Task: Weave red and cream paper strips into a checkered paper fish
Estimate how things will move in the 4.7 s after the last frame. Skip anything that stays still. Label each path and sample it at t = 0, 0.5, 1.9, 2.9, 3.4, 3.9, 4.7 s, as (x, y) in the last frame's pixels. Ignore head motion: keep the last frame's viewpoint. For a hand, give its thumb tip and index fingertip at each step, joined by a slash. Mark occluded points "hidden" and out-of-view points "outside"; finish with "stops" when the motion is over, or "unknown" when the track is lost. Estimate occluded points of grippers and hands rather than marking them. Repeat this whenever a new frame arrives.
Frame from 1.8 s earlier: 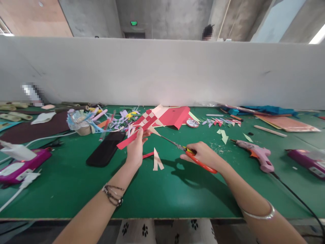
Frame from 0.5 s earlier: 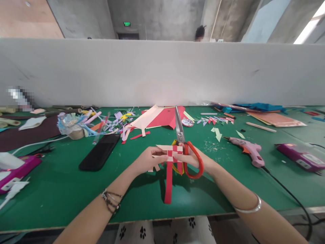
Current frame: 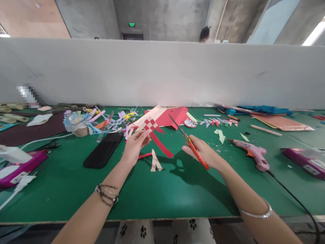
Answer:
red and cream woven paper fish: (150, 126) (148, 123) (152, 123) (144, 123) (171, 140) (174, 142) (171, 147)
scissors with red and yellow handles: (189, 141) (186, 151) (188, 153) (193, 146) (209, 150) stops
left hand: (152, 132)/(148, 134) (149, 130)/(146, 133) (141, 128)/(150, 126) (147, 130)/(144, 133) (166, 148)/(166, 151) (154, 131)/(164, 141) (168, 149)/(167, 156)
right hand: (180, 147)/(192, 149) (177, 160)/(191, 159) (179, 161)/(195, 160) (188, 148)/(199, 154) (180, 144)/(178, 143) (181, 144)/(181, 147) (178, 147)/(178, 151)

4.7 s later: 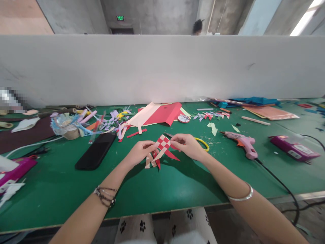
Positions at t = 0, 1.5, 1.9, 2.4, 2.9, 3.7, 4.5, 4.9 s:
red and cream woven paper fish: (164, 143) (162, 144) (162, 139) (157, 142) (160, 144) (157, 140) (160, 140) (188, 116)
left hand: (161, 145)/(160, 152) (158, 145)/(158, 150) (154, 140)/(153, 141) (159, 142)/(158, 148) (162, 146)/(162, 147) (157, 141)/(152, 151) (156, 140)/(156, 146) (151, 136)/(154, 142)
right hand: (170, 143)/(171, 146) (170, 146)/(171, 148) (171, 143)/(173, 147) (165, 156)/(165, 152) (169, 146)/(168, 147) (168, 143)/(167, 143) (167, 143)/(168, 149) (193, 123)/(191, 127)

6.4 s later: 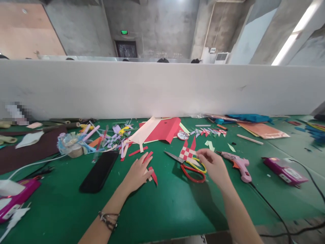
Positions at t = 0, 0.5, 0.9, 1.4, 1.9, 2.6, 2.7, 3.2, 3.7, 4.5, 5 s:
red and cream woven paper fish: (187, 154) (170, 179) (169, 181) (167, 182) (165, 181) stops
pointed red paper offcut: (154, 177) (147, 170) (141, 163) (134, 155) stops
cream paper offcuts: (150, 178) (142, 171) (137, 165) (130, 159) stops
small googly eye: hidden hidden hidden hidden hidden hidden hidden (170, 146) (161, 166) stops
left hand: (153, 170)/(153, 157) (149, 169)/(147, 156) (135, 154)/(136, 147) (166, 189)/(171, 174) (163, 189)/(167, 174) (163, 189)/(167, 175) unknown
right hand: (199, 154)/(195, 156) (180, 178)/(177, 180) (178, 180)/(172, 184) (184, 142)/(180, 142) unknown

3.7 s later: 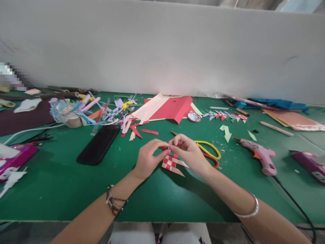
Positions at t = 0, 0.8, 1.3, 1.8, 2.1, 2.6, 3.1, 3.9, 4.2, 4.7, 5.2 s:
small googly eye: (169, 147) (169, 149) (170, 149) (171, 150) (169, 148) (169, 146) (168, 146) (163, 143) (161, 142) hidden hidden
left hand: (170, 149)/(170, 149) (169, 150)/(170, 150) (170, 151)/(172, 151) (170, 151)/(172, 151) (170, 150)/(171, 150) (167, 146)/(168, 147) (166, 147)/(169, 149) (158, 142)/(162, 146) (156, 142)/(160, 145) (161, 148)/(165, 153) (161, 148)/(163, 153)
right hand: (169, 145)/(176, 146) (168, 149)/(171, 147) (171, 148)/(173, 147) (170, 148)/(173, 147) (170, 148)/(174, 147) (170, 146)/(175, 145) (168, 148)/(173, 145) outside (273, 240)/outside (209, 118)/(204, 120) (189, 115)/(190, 112)

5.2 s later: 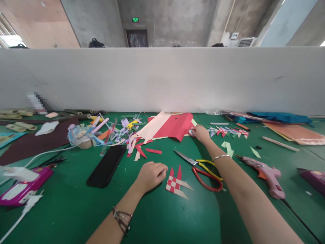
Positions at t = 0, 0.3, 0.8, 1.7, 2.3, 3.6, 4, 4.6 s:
pink hot glue gun: (266, 174) (266, 174) (266, 174) (266, 174) (266, 174) (263, 171) (240, 174) (202, 179)
left hand: (164, 169)/(167, 174) (164, 169)/(168, 174) (163, 168)/(167, 173) (172, 173)/(173, 167) (171, 170)/(173, 171) (156, 177)/(159, 177) (157, 178)/(157, 180) (156, 176)/(156, 179)
right hand: (190, 132)/(191, 129) (189, 131)/(191, 129) (188, 129)/(190, 127) (170, 170)/(173, 167) (174, 171)/(178, 170) (264, 184)/(273, 193) unknown

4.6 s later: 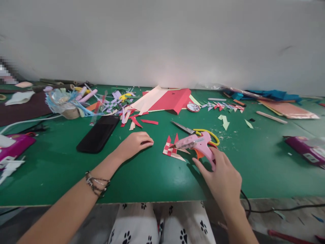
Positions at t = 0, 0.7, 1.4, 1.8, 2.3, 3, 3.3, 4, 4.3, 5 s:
pink hot glue gun: (199, 144) (195, 145) (194, 145) (194, 145) (199, 143) (203, 143) (223, 142) (223, 145) stops
small googly eye: (153, 143) (152, 143) (152, 142) (152, 142) (152, 143) (154, 144) (158, 147) (168, 148) stops
left hand: (153, 142)/(153, 146) (151, 144)/(153, 144) (152, 144)/(152, 144) (152, 144)/(150, 146) (151, 144)/(150, 146) (154, 145)/(153, 147) (158, 147)/(157, 150) (169, 149)/(169, 151) stops
right hand: (196, 157)/(206, 150) (195, 158)/(201, 151) (194, 158)/(201, 150) (194, 159)/(201, 150) (196, 157)/(206, 150) (199, 157)/(208, 151) (215, 155)/(225, 151) (218, 158)/(225, 154) stops

